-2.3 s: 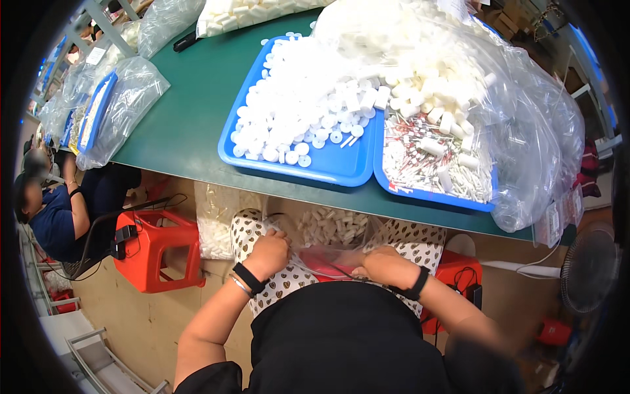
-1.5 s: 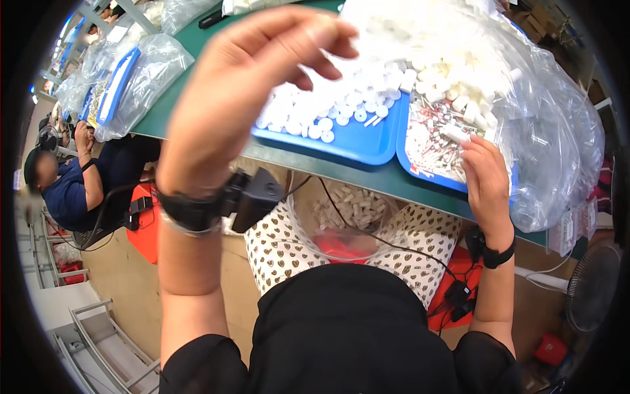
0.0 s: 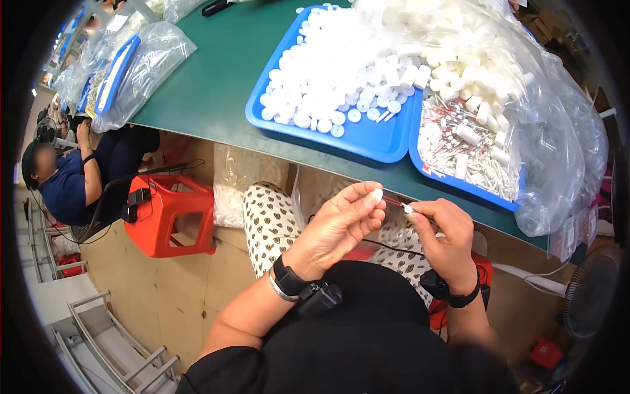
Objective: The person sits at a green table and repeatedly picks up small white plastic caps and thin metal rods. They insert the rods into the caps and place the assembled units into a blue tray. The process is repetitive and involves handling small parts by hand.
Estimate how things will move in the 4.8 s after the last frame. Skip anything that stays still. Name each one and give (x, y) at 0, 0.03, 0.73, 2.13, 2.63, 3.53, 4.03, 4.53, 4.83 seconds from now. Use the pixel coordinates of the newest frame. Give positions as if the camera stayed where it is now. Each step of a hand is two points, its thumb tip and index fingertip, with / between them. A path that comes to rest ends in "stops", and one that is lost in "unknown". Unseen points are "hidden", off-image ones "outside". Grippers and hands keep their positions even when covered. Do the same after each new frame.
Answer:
thin white rod with red wires: (406, 208) (404, 209) (396, 211) (391, 211) (387, 214) (387, 190) (395, 202) (401, 214) (401, 217)
white plastic cylinder housing: (462, 165) (462, 165) (462, 165) (462, 165) (462, 165) (462, 165) (462, 165) (464, 158) (476, 159)
right hand: (414, 212)/(417, 209) (410, 214)/(414, 211) (404, 217)/(409, 215) (432, 183)/(432, 174) (438, 151)/(436, 149) (413, 202)/(416, 193) (405, 208)/(403, 202) (460, 162)/(475, 149) (468, 164)/(473, 145)

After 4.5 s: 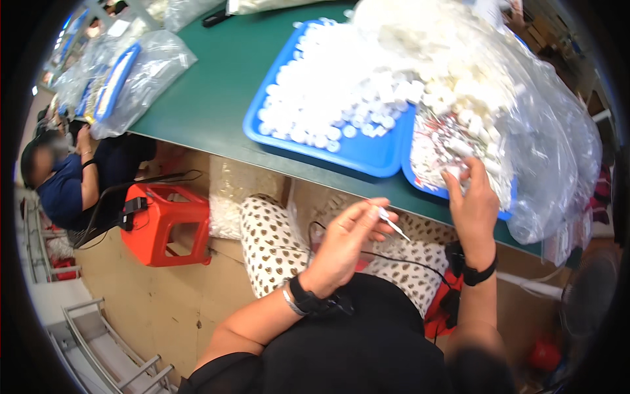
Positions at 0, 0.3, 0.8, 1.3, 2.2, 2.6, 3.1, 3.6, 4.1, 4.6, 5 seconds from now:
small white round cap: (381, 211) (382, 210) (382, 219) (383, 229) (364, 219) (354, 215) (357, 227) hidden hidden hidden hidden
thin white rod with red wires: (395, 227) (394, 229) (401, 255) (396, 247) (388, 235) (392, 224) hidden hidden hidden hidden hidden
white plastic cylinder housing: (456, 171) (467, 172) (405, 239) (392, 243) (376, 227) (376, 220) (373, 227) (377, 232) (366, 235) stops
left hand: (373, 210)/(386, 202) (375, 210)/(390, 200) (390, 227)/(400, 221) (381, 234)/(389, 217) (363, 212)/(374, 220) (367, 205)/(372, 212) (376, 228)/(377, 219) (368, 217)/(387, 200) (353, 219)/(377, 207) (350, 216)/(377, 209) (349, 219)/(371, 215)
right hand: (452, 175)/(466, 163) (459, 177)/(465, 158) (407, 226)/(396, 225) (399, 238)/(397, 229) (514, 159)/(518, 148) (401, 244)/(404, 225) (390, 237)/(393, 221) (372, 239)/(376, 223) (362, 240)/(366, 228) (362, 238)/(365, 225) (363, 233)/(359, 232)

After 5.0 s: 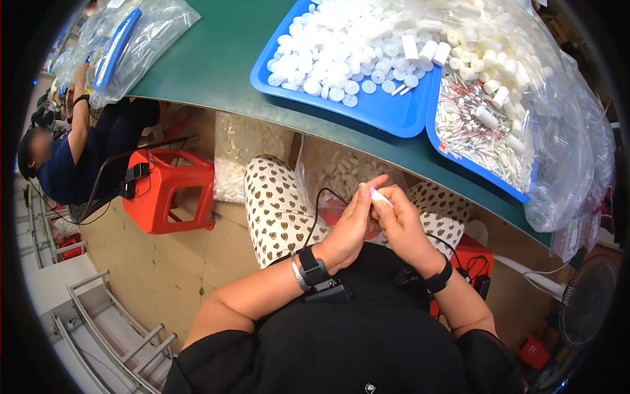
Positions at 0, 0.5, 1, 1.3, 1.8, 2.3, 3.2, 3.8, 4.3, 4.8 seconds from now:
white plastic cylinder housing: (379, 197) (368, 203) hidden hidden hidden hidden hidden hidden hidden hidden
thin white rod with red wires: hidden hidden hidden hidden hidden hidden (515, 164) (452, 183) (442, 184) (438, 191)
left hand: (363, 183)/(386, 180) (360, 189)/(383, 198) (323, 186)/(337, 191) (326, 180)/(337, 182) (401, 275)/(419, 266) (438, 385)/(469, 387) (384, 85)/(383, 76) (393, 166)/(411, 171) (388, 167)/(405, 165) (394, 175)/(405, 168)
right hand: (377, 200)/(372, 198) (363, 210)/(367, 198) (383, 201)/(382, 193) (360, 214)/(351, 207) (394, 214)/(390, 200) (475, 153)/(474, 147) (513, 167)/(509, 159) (448, 188)/(447, 178) (437, 187)/(437, 179) (433, 195)/(434, 185)

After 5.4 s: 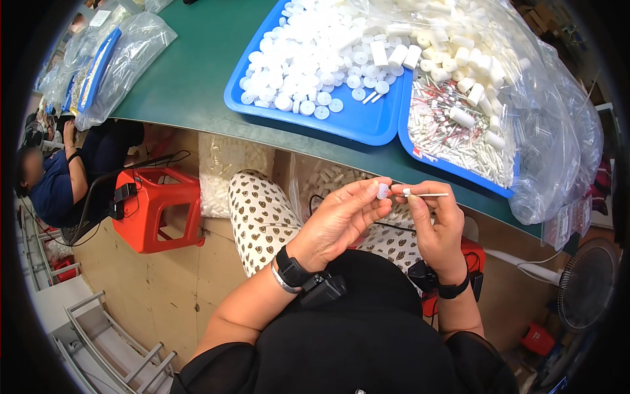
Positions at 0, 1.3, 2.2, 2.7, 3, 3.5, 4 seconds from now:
small white round cap: (382, 190) (387, 190) (370, 175) (367, 170) (369, 173) (389, 187) (381, 186)
thin white rod with red wires: (417, 194) (394, 194) (391, 187) (393, 182) (392, 182) (397, 193) (398, 202)
left hand: (372, 184)/(386, 181) (376, 187)/(390, 188) (360, 173)/(374, 164) (359, 169)/(372, 160) (364, 174)/(373, 161) (383, 192)/(388, 177) (374, 186)/(384, 176)
right hand: (409, 199)/(412, 191) (395, 201)/(395, 195) (441, 191)/(441, 185) (417, 198)/(419, 190) (415, 195)/(417, 188) (402, 199)/(395, 194) (460, 126)/(464, 112)

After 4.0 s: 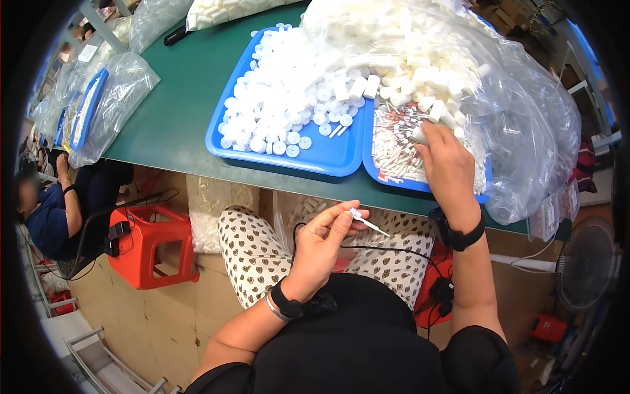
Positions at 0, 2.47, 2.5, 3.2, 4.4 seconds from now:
small white round cap: (353, 212) (345, 229) (342, 227) (335, 231) hidden
thin white rod with red wires: (371, 225) (381, 241) (377, 239) hidden hidden
white plastic cylinder housing: (420, 135) (365, 235) (362, 233) (350, 230) (342, 229)
left hand: (346, 213)/(356, 202) (359, 229)/(366, 224) (355, 226)/(364, 225) (357, 232)/(357, 218) (326, 211)/(356, 202)
right hand: (425, 144)/(426, 131) (478, 162)/(482, 148) (475, 165)/(480, 150) (370, 239)/(369, 224) (341, 235)/(345, 222)

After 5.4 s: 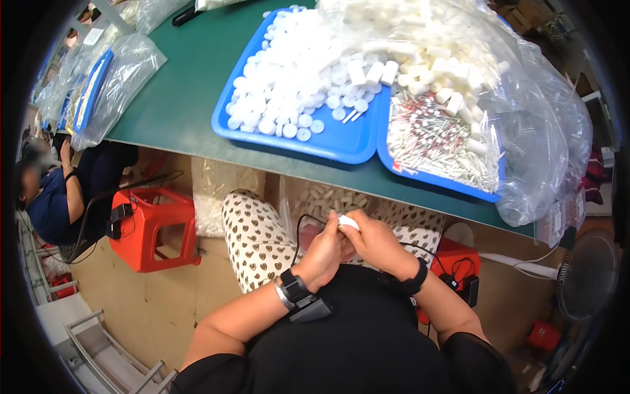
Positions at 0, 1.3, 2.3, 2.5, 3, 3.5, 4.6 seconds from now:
small white round cap: hidden hidden (360, 202) (362, 201) (365, 202) (376, 210) (366, 199)
thin white rod with red wires: hidden (467, 140) (391, 209) (390, 207) (390, 207) (382, 213) (384, 213)
left hand: (335, 212)/(359, 221) (316, 114)/(321, 103) (350, 194)/(367, 190) (350, 196)/(365, 188) (354, 199)/(367, 191) (367, 211)/(382, 205) (358, 196)/(372, 190)
right hand: (344, 230)/(348, 214) (460, 139)/(460, 126) (402, 217)/(406, 209) (402, 213)/(405, 205) (402, 212)/(405, 204) (386, 215)/(382, 220) (471, 156)/(472, 153)

